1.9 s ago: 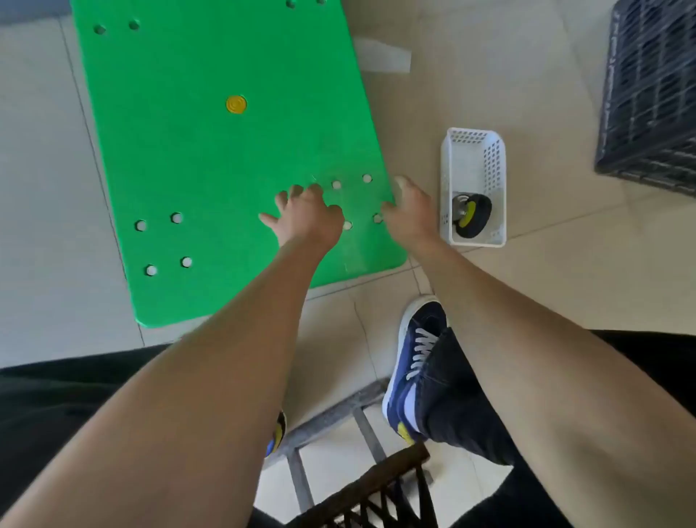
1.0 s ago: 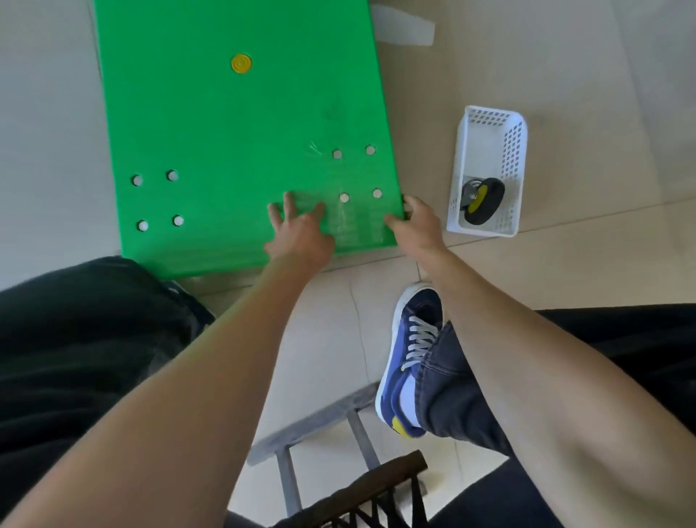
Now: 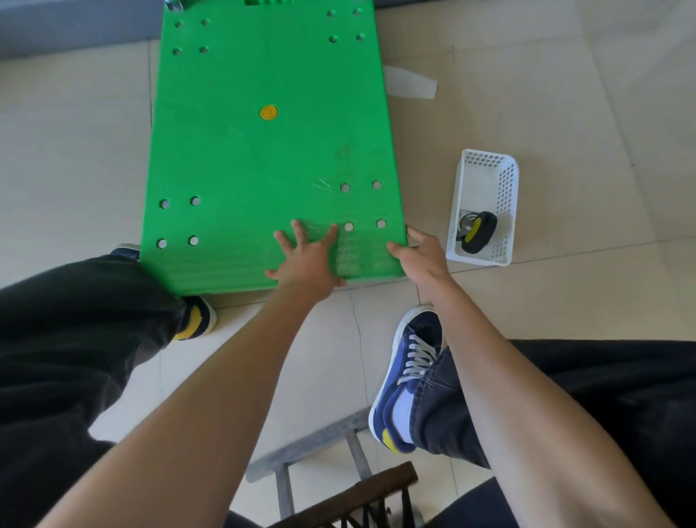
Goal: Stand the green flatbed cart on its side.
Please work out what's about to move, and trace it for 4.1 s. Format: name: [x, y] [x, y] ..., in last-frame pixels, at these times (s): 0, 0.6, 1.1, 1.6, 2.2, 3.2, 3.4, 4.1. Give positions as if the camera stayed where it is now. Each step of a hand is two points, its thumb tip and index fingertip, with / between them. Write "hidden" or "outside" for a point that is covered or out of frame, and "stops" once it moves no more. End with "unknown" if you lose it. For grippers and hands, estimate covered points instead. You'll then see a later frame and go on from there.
green flatbed cart: [270, 115] [268, 115] [279, 104] [301, 94] [310, 78] [291, 60] [291, 61] [279, 41]
left hand: [342, 281]/[335, 221] [337, 283]/[330, 218] [339, 282]/[331, 213] [353, 279]/[340, 208] [341, 290]/[332, 222] [313, 163]/[295, 116] [287, 163]/[279, 96] [305, 144]/[283, 53]
right hand: [387, 244]/[390, 225] [393, 250]/[404, 220] [400, 243]/[416, 212] [426, 230]/[436, 196] [420, 225]/[428, 185] [332, 191]/[322, 180] [301, 221]/[295, 189] [302, 225]/[318, 150]

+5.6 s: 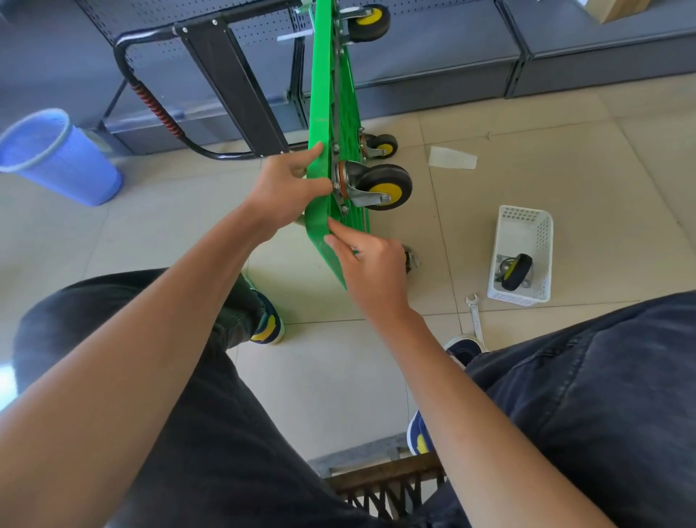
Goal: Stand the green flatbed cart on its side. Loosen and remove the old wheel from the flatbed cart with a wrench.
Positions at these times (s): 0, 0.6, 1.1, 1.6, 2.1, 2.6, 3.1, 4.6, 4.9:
green flatbed cart: [332, 118] [333, 124] [346, 241] [346, 241] [346, 241] [346, 241] [346, 241] [326, 136] [327, 137]
silver open-end wrench: [476, 320] [476, 320] [476, 315] [476, 311] [474, 315] [464, 287] [451, 247] [346, 240] [342, 235]
left hand: [328, 187]/[317, 147] [370, 180]/[370, 148] [447, 260]/[448, 244] [447, 300]/[449, 295] [445, 309]/[445, 301] [435, 299]/[435, 290] [406, 279]/[416, 273] [313, 171]/[317, 157] [317, 171]/[319, 154]
right hand: [337, 234]/[336, 217] [401, 232]/[409, 216] [473, 284]/[469, 275] [479, 321]/[482, 321] [474, 321]/[480, 323] [470, 294]/[470, 293] [446, 251]/[444, 247] [343, 229]/[343, 222] [338, 223]/[339, 219]

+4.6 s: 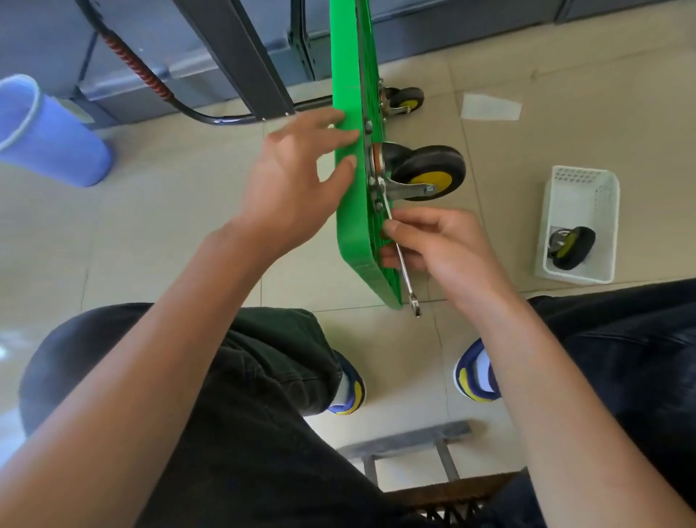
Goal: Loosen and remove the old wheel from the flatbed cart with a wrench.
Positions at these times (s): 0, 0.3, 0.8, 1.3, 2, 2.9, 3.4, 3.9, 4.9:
silver open-end wrench: [399, 250] [400, 250] [399, 246] [392, 252] [391, 242] [388, 238] [386, 250] [386, 254] [391, 248]
left hand: [350, 156]/[352, 133] [356, 157]/[354, 130] [357, 159]/[357, 132] [359, 158]/[360, 136] [343, 153]/[353, 143] [352, 157]/[355, 149] [352, 159]/[358, 135] [364, 180]/[357, 135] [369, 180]/[358, 133]
right hand: [389, 228]/[386, 216] [385, 223]/[383, 216] [383, 213]/[381, 219] [381, 221]/[376, 220] [383, 202]/[378, 223] [373, 199]/[363, 213] [376, 209]/[362, 228] [382, 219]/[364, 226] [374, 226]/[364, 230]

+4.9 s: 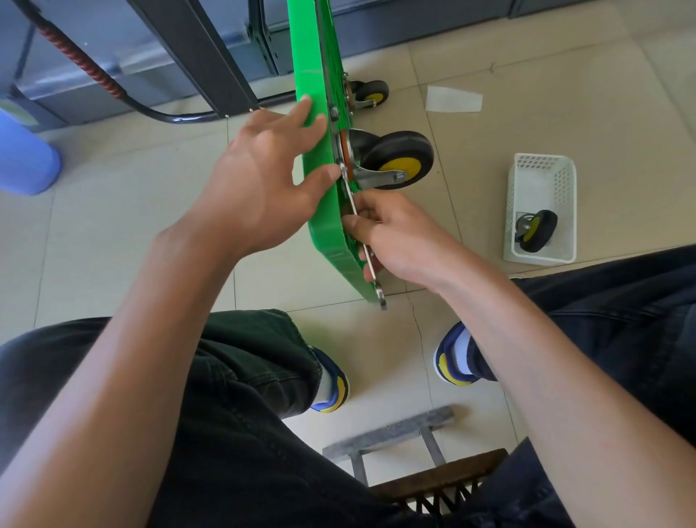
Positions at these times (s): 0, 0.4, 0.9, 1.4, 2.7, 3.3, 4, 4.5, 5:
silver open-end wrench: [362, 234] [358, 206] [369, 206] [391, 210] [359, 228] [363, 198] [378, 242] [370, 241] [370, 236]
right hand: [345, 215]/[334, 220] [357, 221]/[345, 210] [369, 218]/[355, 203] [393, 223]/[378, 198] [351, 211]/[338, 217] [374, 218]/[352, 197] [369, 230]/[357, 221] [354, 219]/[349, 223] [357, 215]/[349, 212]

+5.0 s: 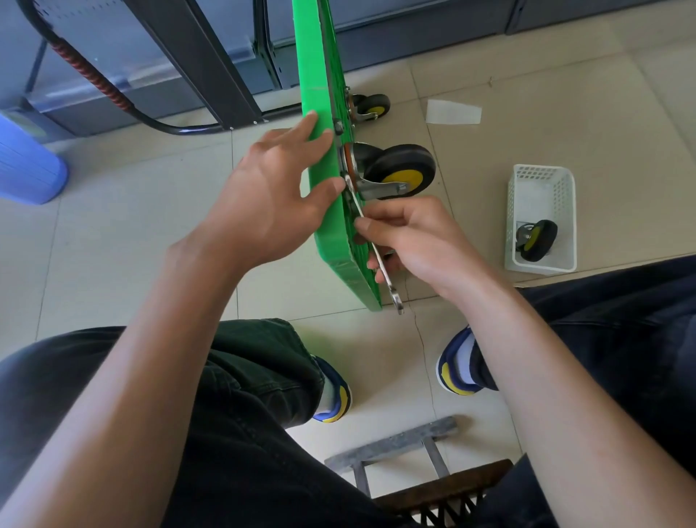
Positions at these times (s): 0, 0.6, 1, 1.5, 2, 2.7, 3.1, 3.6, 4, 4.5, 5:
silver open-end wrench: [374, 246] [368, 202] [384, 255] [379, 249] [372, 237] [366, 206] [371, 206] [378, 257] [373, 244] [366, 246] [367, 247]
left hand: [338, 179]/[328, 134] [339, 178]/[327, 130] [340, 177]/[327, 130] [339, 180]/[327, 132] [340, 177]/[328, 130] [336, 177]/[328, 128] [339, 176]/[329, 130] [337, 176]/[326, 127] [336, 179]/[325, 128] [351, 202]/[329, 143] [354, 216]/[330, 147]
right hand: [362, 225]/[353, 222] [375, 218]/[357, 203] [376, 242]/[369, 235] [365, 226]/[357, 232] [356, 215]/[353, 227] [366, 222]/[357, 214] [373, 219]/[361, 203] [363, 230]/[357, 237] [354, 217]/[350, 229] [349, 214]/[344, 224] [353, 220]/[345, 220]

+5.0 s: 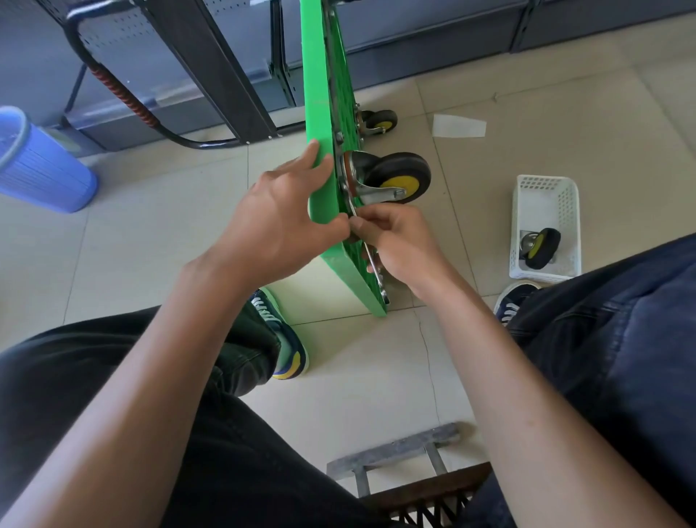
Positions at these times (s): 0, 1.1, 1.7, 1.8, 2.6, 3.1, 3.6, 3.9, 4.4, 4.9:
silver open-end wrench: [367, 246] [370, 246] [364, 240] [356, 233] [356, 208] [374, 235] [367, 251] [366, 246] [356, 242] [354, 208]
left hand: [352, 214]/[331, 153] [343, 216]/[329, 155] stops
right hand: [354, 221]/[347, 221] [357, 218]/[351, 230] [347, 210]/[342, 227] [342, 206]/[341, 225] [361, 219]/[349, 218] [364, 225]/[358, 231] [353, 219]/[346, 233] [350, 213]/[344, 227] [342, 211]/[339, 227] [358, 215]/[345, 212]

